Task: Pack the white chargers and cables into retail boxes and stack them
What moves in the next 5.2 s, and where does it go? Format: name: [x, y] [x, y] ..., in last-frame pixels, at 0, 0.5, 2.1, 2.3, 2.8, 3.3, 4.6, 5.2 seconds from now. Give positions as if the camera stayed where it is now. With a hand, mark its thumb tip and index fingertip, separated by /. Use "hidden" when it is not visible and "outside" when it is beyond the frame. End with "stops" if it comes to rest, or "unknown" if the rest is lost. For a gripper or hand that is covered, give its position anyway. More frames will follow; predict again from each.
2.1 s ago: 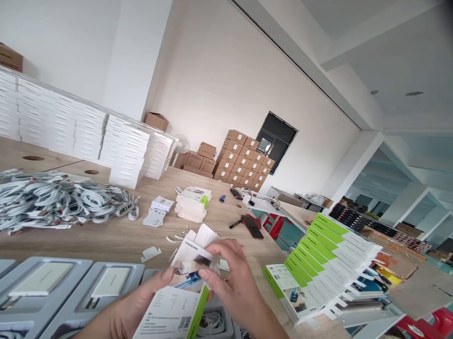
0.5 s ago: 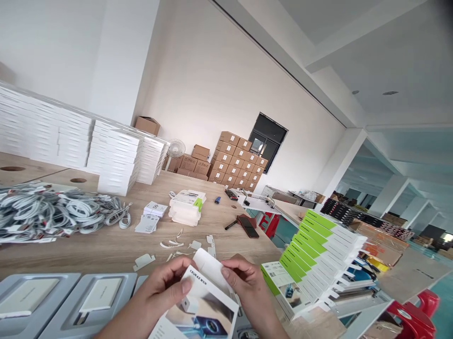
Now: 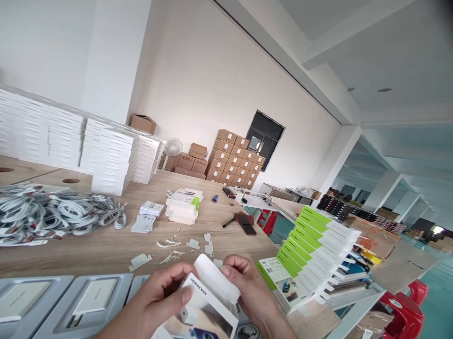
white and green retail box: [202, 309] [198, 312] [140, 225] [146, 229] [132, 220] [114, 206] [182, 234] [192, 241]
gray tray with charger and cable: hidden hidden [238, 291] [238, 291] [238, 291] [238, 291] [238, 291] [253, 286]
left hand: [195, 286]/[205, 278] [191, 285]/[193, 252] [108, 222]/[112, 216] [113, 223]/[120, 218] [110, 223]/[118, 219] [83, 226]/[91, 220] [156, 243]/[158, 235] [171, 254]/[172, 240]
right hand: [224, 270]/[224, 278] [213, 286]/[219, 292] [158, 257]/[154, 255] [171, 263]/[167, 262] [208, 258]/[205, 261] [145, 237]/[141, 230] [241, 271]/[229, 252] [263, 293]/[256, 256]

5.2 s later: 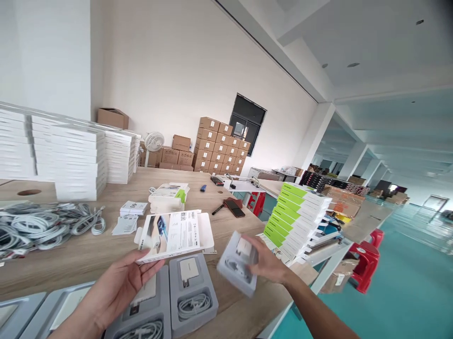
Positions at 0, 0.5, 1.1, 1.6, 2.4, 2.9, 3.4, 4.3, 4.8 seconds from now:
white and green retail box: [174, 234] [191, 237] [173, 229] [188, 242] [184, 253] [190, 254] [187, 256] [182, 251] [183, 249]
gray tray with charger and cable: [239, 263] [221, 228] hidden hidden hidden hidden hidden hidden hidden
left hand: [151, 252]/[152, 237] [169, 261]/[164, 245] [171, 260]/[162, 233] [167, 252]/[152, 229] [159, 248]/[163, 240] [167, 255]/[173, 245] [165, 255]/[167, 237] [156, 246]/[159, 236] [152, 245]/[154, 235]
right hand: [248, 267]/[241, 236] [225, 234]/[233, 215] [201, 219]/[211, 203] [193, 234]/[191, 220] [184, 242]/[181, 236] [185, 243]/[184, 246] [181, 254]/[182, 254] [189, 241]/[182, 240] [193, 236]/[180, 238]

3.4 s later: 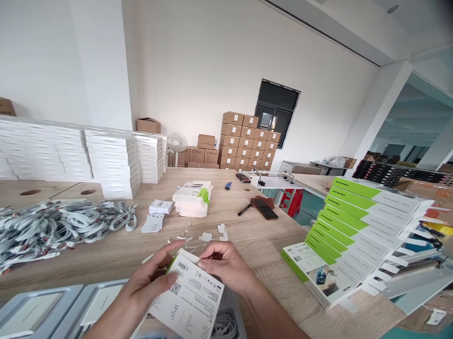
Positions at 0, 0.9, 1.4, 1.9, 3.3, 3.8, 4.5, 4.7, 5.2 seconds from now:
white and green retail box: [184, 301] [176, 291] [174, 294] [173, 292] [171, 257] [166, 249] [306, 257] [305, 258] [311, 262]
left hand: [179, 267]/[185, 242] [168, 255]/[176, 241] [164, 254]/[169, 240] [164, 251]/[166, 236] [154, 243]/[147, 238] [160, 246]/[145, 237] [185, 270]/[181, 244] [182, 269]/[181, 246] [186, 283]/[183, 302]
right hand: [198, 266]/[201, 264] [208, 251]/[201, 248] [212, 246]/[197, 245] [207, 256]/[195, 240] [185, 283]/[193, 237] [172, 316]/[186, 234] [319, 287]/[314, 258] [319, 288]/[313, 258] [221, 232]/[221, 220]

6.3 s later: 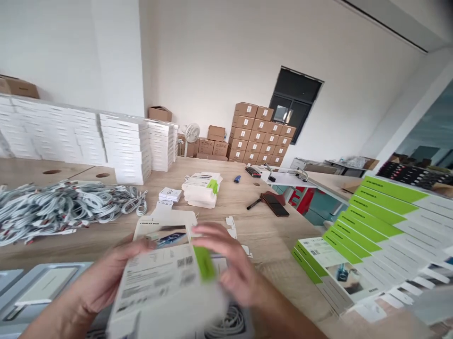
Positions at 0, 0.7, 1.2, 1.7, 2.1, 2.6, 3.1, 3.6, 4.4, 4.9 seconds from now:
white and green retail box: [166, 278] [166, 309] [186, 311] [214, 330] [221, 326] [218, 314] [215, 304] [212, 294] [190, 312] [194, 322]
small white hang tab: [158, 246] [158, 246] [158, 246] [158, 246] [158, 246] [158, 246] [156, 252] [217, 230] [196, 262] [191, 271]
left hand: [161, 250]/[170, 236] [191, 271]/[187, 270] [196, 286]/[192, 297] [203, 321]/[205, 321] outside outside outside [186, 284]/[195, 283] [193, 271]/[192, 286] [195, 279]/[191, 299]
right hand: [223, 274]/[192, 243] [202, 271]/[197, 264] [202, 292]/[197, 295] [224, 230]/[216, 228] [216, 237]/[210, 235] [162, 218]/[156, 209] [171, 253]/[161, 253] [210, 226]/[204, 226] [202, 260]/[193, 260] [196, 270]/[199, 279]

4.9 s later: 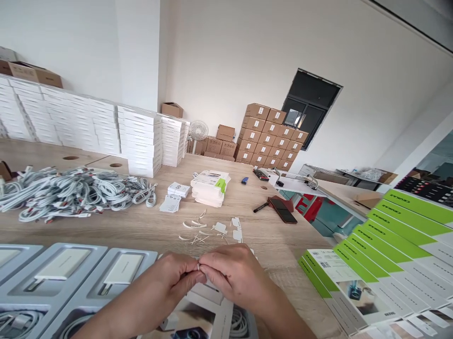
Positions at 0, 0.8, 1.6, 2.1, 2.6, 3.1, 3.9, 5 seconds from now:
white and green retail box: [197, 318] [193, 322] [186, 314] [182, 312] [184, 296] [180, 295] [185, 297] [187, 291]
small white hang tab: [200, 267] [200, 271] [205, 261] [201, 257] [198, 250] [193, 249] hidden hidden
left hand: [203, 277]/[198, 296] [202, 279]/[193, 300] [199, 269]/[180, 281] [196, 263]/[180, 277] [191, 250]/[199, 243] [186, 249]/[190, 247] [199, 255]/[196, 247] [195, 248]/[198, 245]
right hand: [205, 267]/[206, 277] [206, 269]/[211, 283] [224, 236]/[217, 239] [211, 248]/[203, 245] [214, 245]/[206, 247] [208, 254]/[203, 251] [209, 264]/[208, 250] [210, 246]/[213, 226]

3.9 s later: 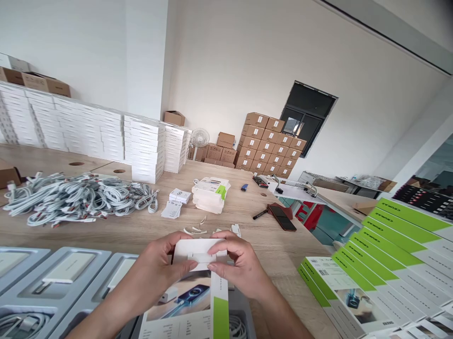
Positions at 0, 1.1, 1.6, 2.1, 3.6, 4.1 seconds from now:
white and green retail box: [188, 299] [190, 293] [187, 274] [188, 279] [196, 287] [199, 295]
left hand: [201, 259]/[199, 251] [199, 251]/[201, 249] [168, 223]/[203, 236] unknown
right hand: [210, 269]/[210, 254] [212, 251]/[215, 232] [233, 231]/[236, 227] [221, 245]/[222, 248] [223, 236]/[220, 230] [226, 240]/[226, 249]

